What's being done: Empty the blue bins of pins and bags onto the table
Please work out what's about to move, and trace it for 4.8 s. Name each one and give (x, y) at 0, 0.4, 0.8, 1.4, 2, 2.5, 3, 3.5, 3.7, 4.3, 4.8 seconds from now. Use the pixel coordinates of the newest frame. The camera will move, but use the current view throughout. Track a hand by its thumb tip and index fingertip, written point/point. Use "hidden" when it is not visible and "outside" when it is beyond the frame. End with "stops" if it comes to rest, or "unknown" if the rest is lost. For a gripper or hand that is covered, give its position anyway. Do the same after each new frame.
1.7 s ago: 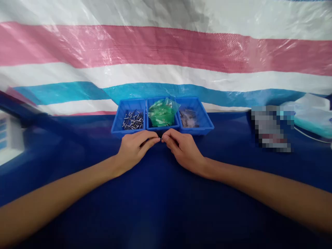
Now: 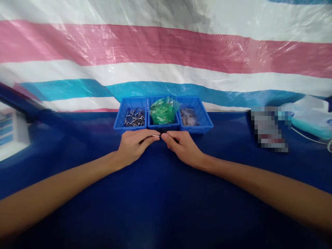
small metal pins: (157, 136) (158, 136) hidden hidden (158, 136) (159, 136) (157, 141) (156, 138) (155, 136) (156, 136) (149, 134)
left hand: (159, 137)/(159, 136) (158, 137)/(160, 137) (150, 133)/(156, 135) (151, 136)/(159, 133) (156, 136)/(158, 136) (158, 136)/(155, 136) (155, 137)/(154, 140) (152, 134)/(154, 136) (154, 136)/(157, 137) (159, 139)/(157, 133) (148, 134)/(156, 134)
right hand: (161, 135)/(171, 148) (162, 135)/(170, 150) (163, 133)/(169, 147) (163, 133)/(168, 147) (159, 139)/(159, 145) (163, 137)/(164, 148) (158, 143)/(162, 153) (160, 140)/(162, 151) (163, 138)/(161, 144) (163, 138)/(160, 143) (160, 142)/(161, 151)

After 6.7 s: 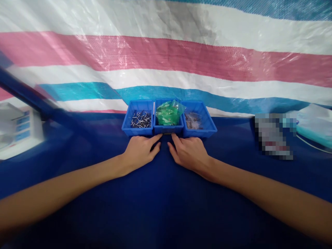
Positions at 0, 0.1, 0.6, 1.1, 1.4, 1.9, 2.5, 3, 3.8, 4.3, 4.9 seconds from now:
left hand: (159, 143)/(161, 136) (158, 141)/(160, 135) (158, 140)/(163, 135) (157, 138)/(162, 132) (157, 138)/(162, 132) (159, 140)/(165, 134) (160, 139)/(166, 135) (163, 142)/(164, 145) (167, 140)/(166, 140) (167, 142)/(165, 145) (166, 142)/(166, 139)
right hand: (170, 142)/(171, 134) (170, 142)/(173, 136) (170, 142)/(170, 136) (169, 143)/(170, 139) (169, 143)/(169, 137) (171, 140)/(168, 136) (172, 139)/(169, 135) (176, 138)/(169, 130) (174, 139)/(170, 141) stops

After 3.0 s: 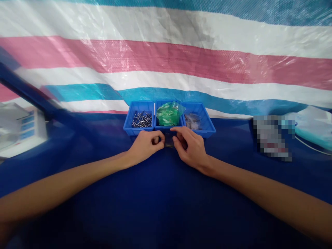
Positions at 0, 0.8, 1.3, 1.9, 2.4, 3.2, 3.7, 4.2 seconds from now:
left hand: (162, 142)/(163, 145) (166, 140)/(166, 140) (167, 141)/(164, 145) (165, 142)/(165, 138) (165, 141)/(165, 139) (164, 141)/(164, 140) (165, 140)/(163, 145) (166, 140)/(167, 141)
right hand: (175, 138)/(169, 131) (174, 139)/(170, 140) (171, 141)/(168, 142) (173, 140)/(170, 140) (172, 141)/(169, 140) (171, 142)/(167, 141) stops

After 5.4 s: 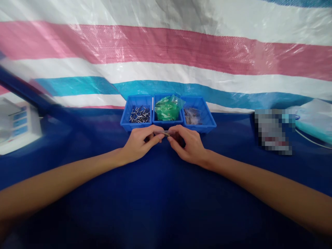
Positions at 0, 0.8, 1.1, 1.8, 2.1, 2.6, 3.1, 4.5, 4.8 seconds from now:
right hand: (169, 138)/(167, 137) (171, 138)/(168, 137) (171, 139)/(169, 139) (173, 140)/(173, 144) (172, 138)/(173, 145) (170, 138)/(168, 139) stops

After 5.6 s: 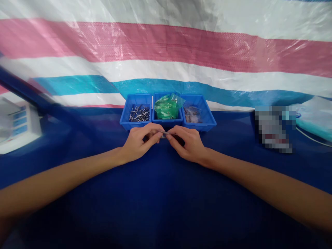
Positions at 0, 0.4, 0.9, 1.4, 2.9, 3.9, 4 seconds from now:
small clear zip bag: (163, 134) (163, 134) (163, 134) (163, 134) (164, 135) (166, 129) (167, 127)
right hand: (169, 136)/(166, 140) (169, 137)/(165, 138) (169, 136)/(165, 138) (168, 137)/(165, 138) (167, 137)/(165, 141) (174, 129)/(171, 133) (175, 128)/(172, 132)

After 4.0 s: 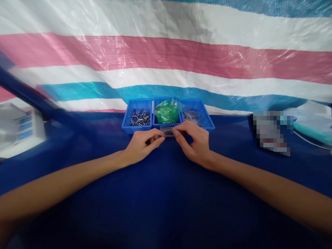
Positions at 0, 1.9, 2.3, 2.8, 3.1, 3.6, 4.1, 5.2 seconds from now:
bunch of green plastic bags: hidden (169, 112) (170, 112) (170, 113) (170, 113) (172, 113) (170, 111) (150, 155)
bunch of clear bags of pins: hidden (189, 119) (189, 119) (189, 119) (188, 118) (187, 116) (193, 109) (175, 152)
left hand: (164, 139)/(165, 139) (176, 122)/(179, 105) (177, 122)/(179, 104) (177, 125)/(181, 104) (176, 127)/(182, 105) (173, 122)/(179, 107) (171, 115)/(178, 102) (156, 145)/(156, 136)
right hand: (175, 132)/(173, 136) (187, 125)/(185, 126) (187, 124)/(186, 124) (187, 123)/(186, 126) (189, 122)/(187, 124) (191, 119)/(186, 122) (192, 112)/(186, 109) (177, 145)/(169, 139)

